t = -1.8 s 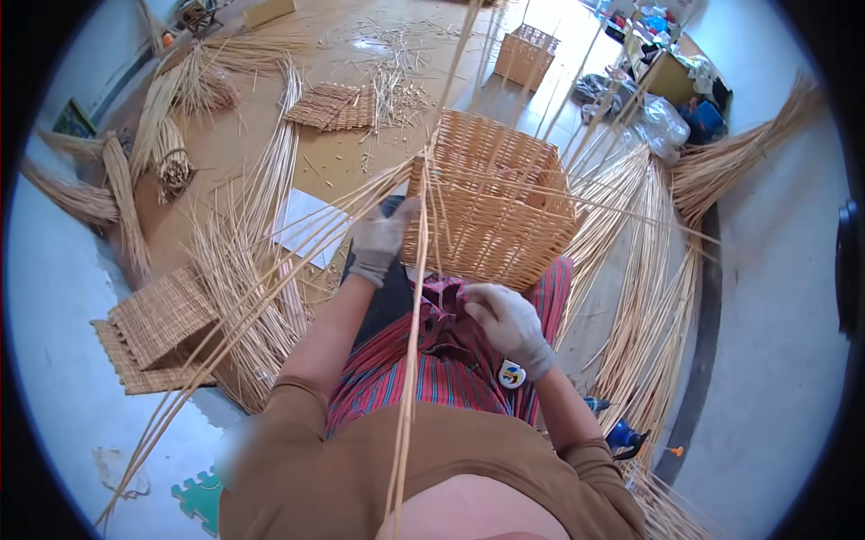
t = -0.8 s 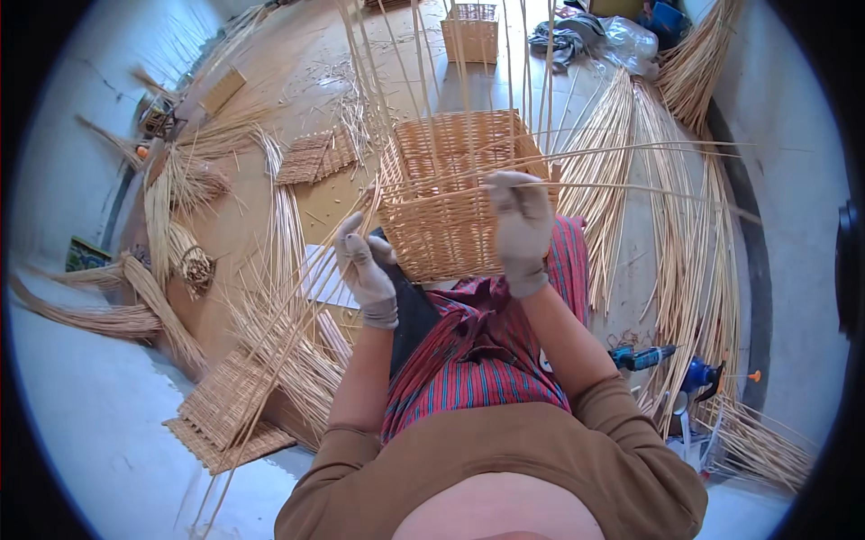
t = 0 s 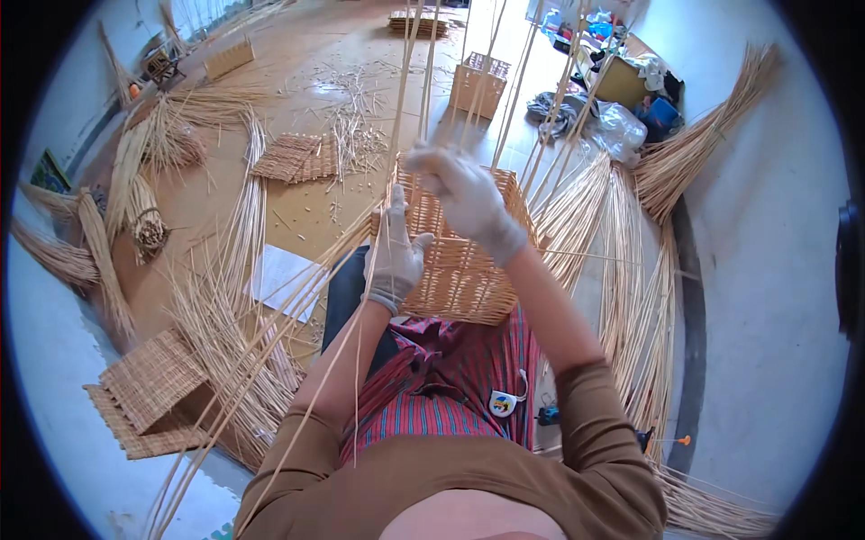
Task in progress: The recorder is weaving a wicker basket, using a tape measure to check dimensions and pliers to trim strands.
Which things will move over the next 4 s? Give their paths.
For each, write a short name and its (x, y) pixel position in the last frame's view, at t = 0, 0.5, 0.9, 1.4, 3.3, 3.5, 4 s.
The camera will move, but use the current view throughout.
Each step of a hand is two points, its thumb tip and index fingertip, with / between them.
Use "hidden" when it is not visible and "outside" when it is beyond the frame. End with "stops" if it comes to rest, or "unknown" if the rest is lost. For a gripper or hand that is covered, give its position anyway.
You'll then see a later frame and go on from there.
left hand: (428, 238)/(395, 191) (430, 236)/(404, 193) (426, 235)/(415, 207) (431, 227)/(426, 201) (403, 240)/(390, 209) (399, 234)/(389, 211) (411, 250)/(410, 238)
right hand: (426, 172)/(420, 154) (457, 248)/(455, 246) (512, 233)/(511, 233) (526, 229)/(537, 214) (504, 238)/(501, 232) (433, 158)/(432, 129) (513, 245)/(514, 242)

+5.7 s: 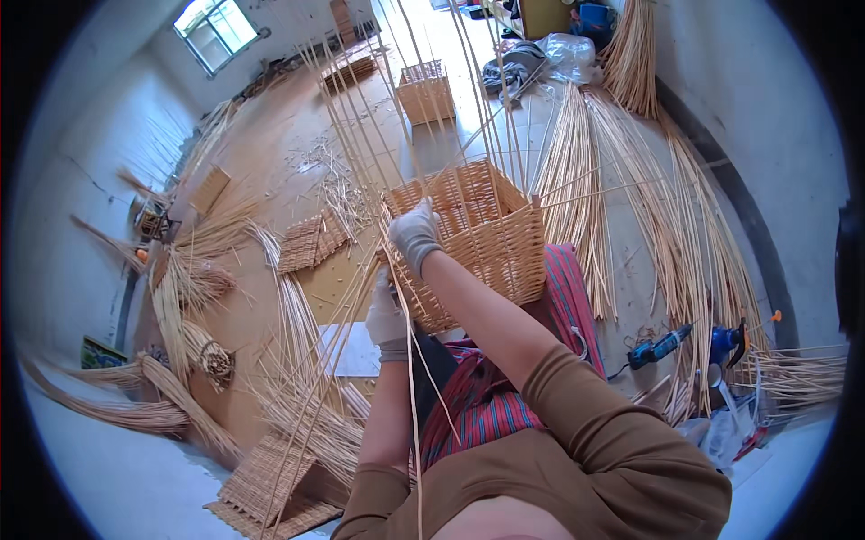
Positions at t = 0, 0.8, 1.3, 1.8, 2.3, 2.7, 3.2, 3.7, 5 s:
left hand: (404, 288)/(390, 259) (402, 283)/(388, 259) (426, 262)/(424, 223) (461, 246)/(457, 206) (486, 250)/(485, 220) (399, 295)/(389, 288) (412, 263)/(400, 243) (405, 251)/(380, 241) (534, 236)/(531, 199)
right hand: (415, 220)/(419, 213) (390, 194)/(393, 170) (493, 226)/(487, 221) (518, 200)/(519, 185) (530, 234)/(534, 198) (438, 315)/(426, 298) (499, 235)/(491, 235) (514, 215)/(512, 200) (551, 234)/(540, 216)

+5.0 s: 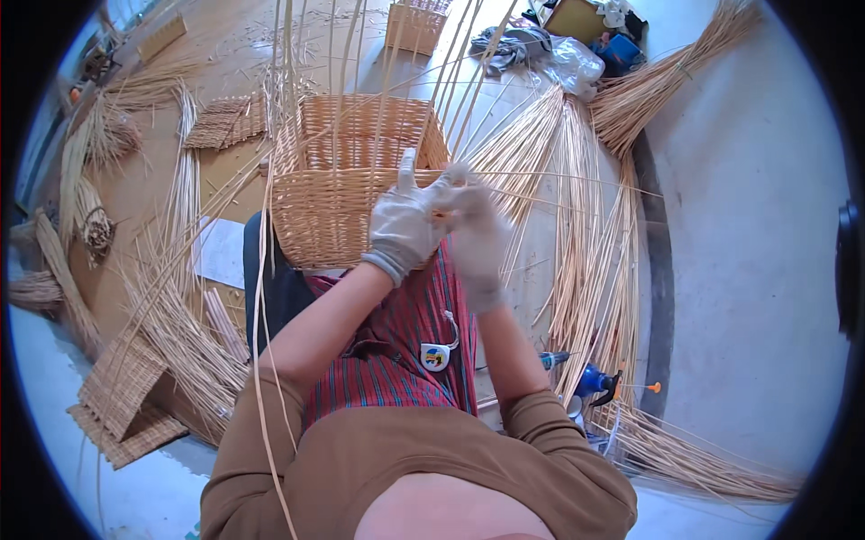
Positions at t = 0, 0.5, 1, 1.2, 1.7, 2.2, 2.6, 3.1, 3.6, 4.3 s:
unfinished square wicker basket with long loose strands: (358, 180) (351, 179) (377, 182) (381, 182) (376, 187) (383, 183) (385, 188) (373, 186) (372, 184) (366, 185)
left hand: (442, 204)/(456, 165) (476, 144)/(489, 114) (284, 214)/(276, 182) (284, 215)/(280, 177) (274, 223)/(265, 193) (289, 208)/(287, 176) (291, 212)/(288, 181) (326, 228)/(328, 176) (359, 211)/(371, 169) (313, 203)/(302, 191)
right hand: (463, 210)/(458, 187) (450, 160)/(471, 158) (315, 148)/(359, 126) (302, 120)/(350, 128) (287, 149)/(320, 143) (314, 116)/(333, 114) (309, 119)/(315, 107) (419, 172)/(416, 163) (460, 179)/(467, 167) (451, 208)/(463, 174)

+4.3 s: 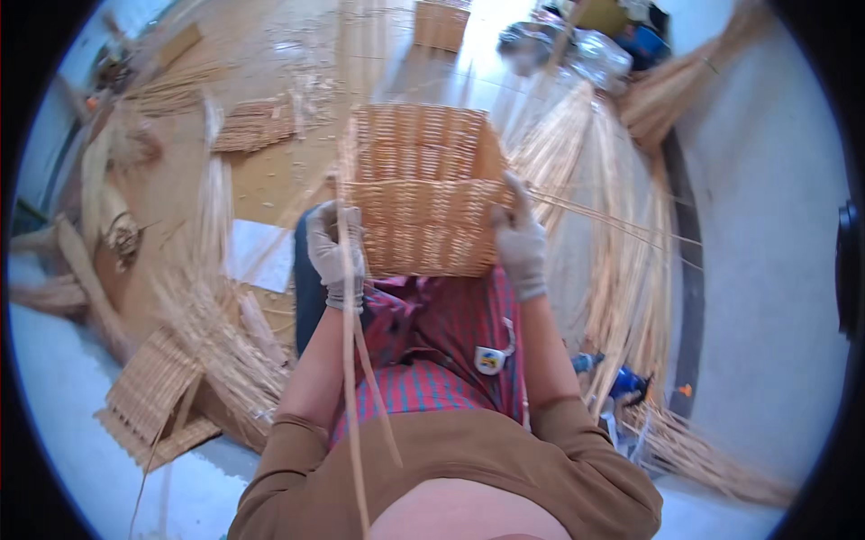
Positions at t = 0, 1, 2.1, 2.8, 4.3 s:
left hand: (366, 207)/(354, 195) (359, 180)/(347, 169) (475, 210)/(501, 176) (338, 203)/(324, 182) (459, 217)/(463, 163)
right hand: (506, 214)/(519, 181) (377, 110)/(391, 62) (559, 160)/(603, 142) (314, 295)/(290, 279) (494, 128)/(520, 93)

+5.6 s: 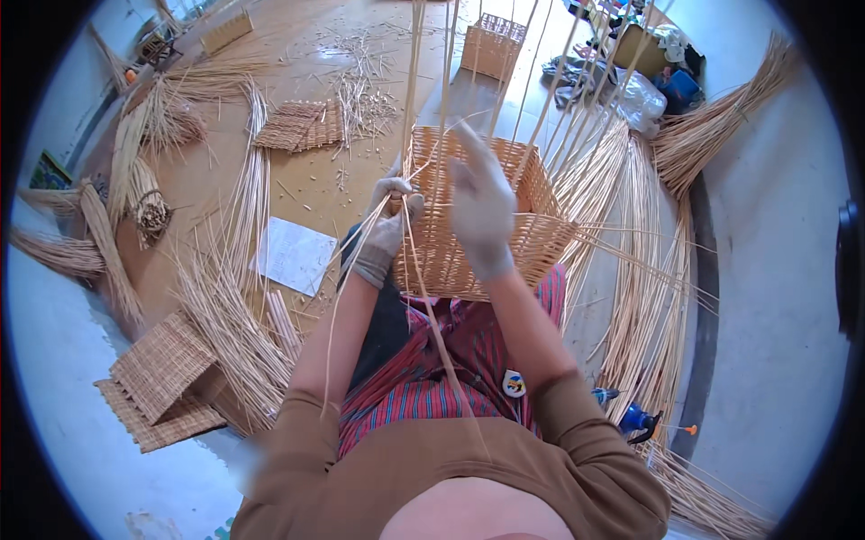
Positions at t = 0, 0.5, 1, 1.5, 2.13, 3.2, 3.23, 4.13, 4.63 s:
left hand: (421, 198)/(410, 191) (403, 216)/(386, 204) (473, 193)/(467, 206) (511, 230)/(539, 197) (529, 233)/(536, 210) (409, 226)/(408, 191) (408, 225)/(409, 191) (411, 221)/(404, 202) (436, 232)/(459, 190)
right hand: (460, 159)/(463, 131) (487, 269)/(484, 269) (531, 210)/(542, 199) (590, 214)/(593, 206) (541, 228)/(554, 200) (432, 128)/(451, 138) (430, 121)/(443, 140) (514, 209)/(505, 204) (526, 157)/(542, 129)

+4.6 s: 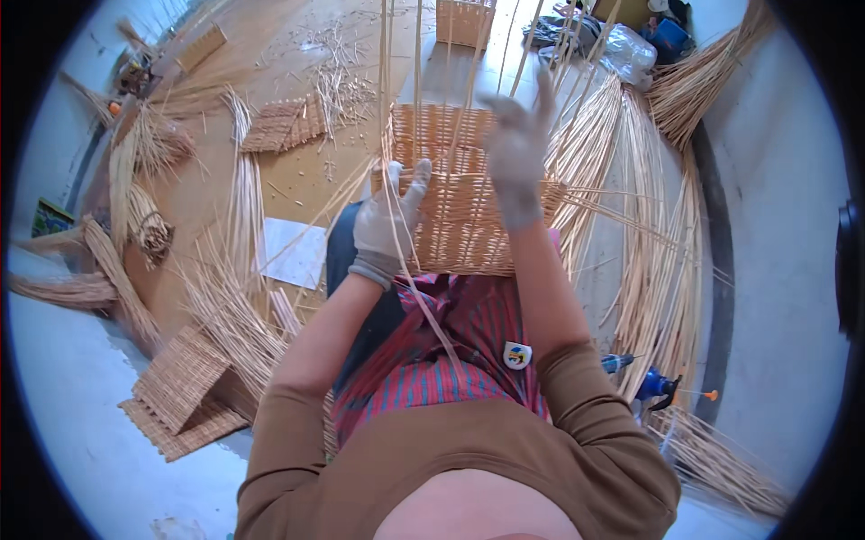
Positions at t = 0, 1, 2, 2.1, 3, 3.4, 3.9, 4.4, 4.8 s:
unfinished square wicker basket with long loose strands: (462, 189) (474, 181) (456, 179) (453, 179) (458, 183) (464, 182) (465, 180) (449, 182) (444, 184)
left hand: (412, 210)/(426, 164) (393, 183)/(376, 171) (362, 184)/(378, 160) (369, 184)/(377, 161) (445, 204)/(439, 174) (494, 205)/(508, 170) (428, 206)/(415, 188) (396, 184)/(387, 165) (424, 178)/(389, 176)
right hand: (489, 119)/(499, 87) (481, 246)/(470, 231) (335, 231)/(335, 213) (348, 230)/(346, 212) (506, 175)/(508, 161) (576, 190)/(610, 169) (489, 225)/(490, 212) (401, 228)/(399, 211) (473, 169)/(475, 158)

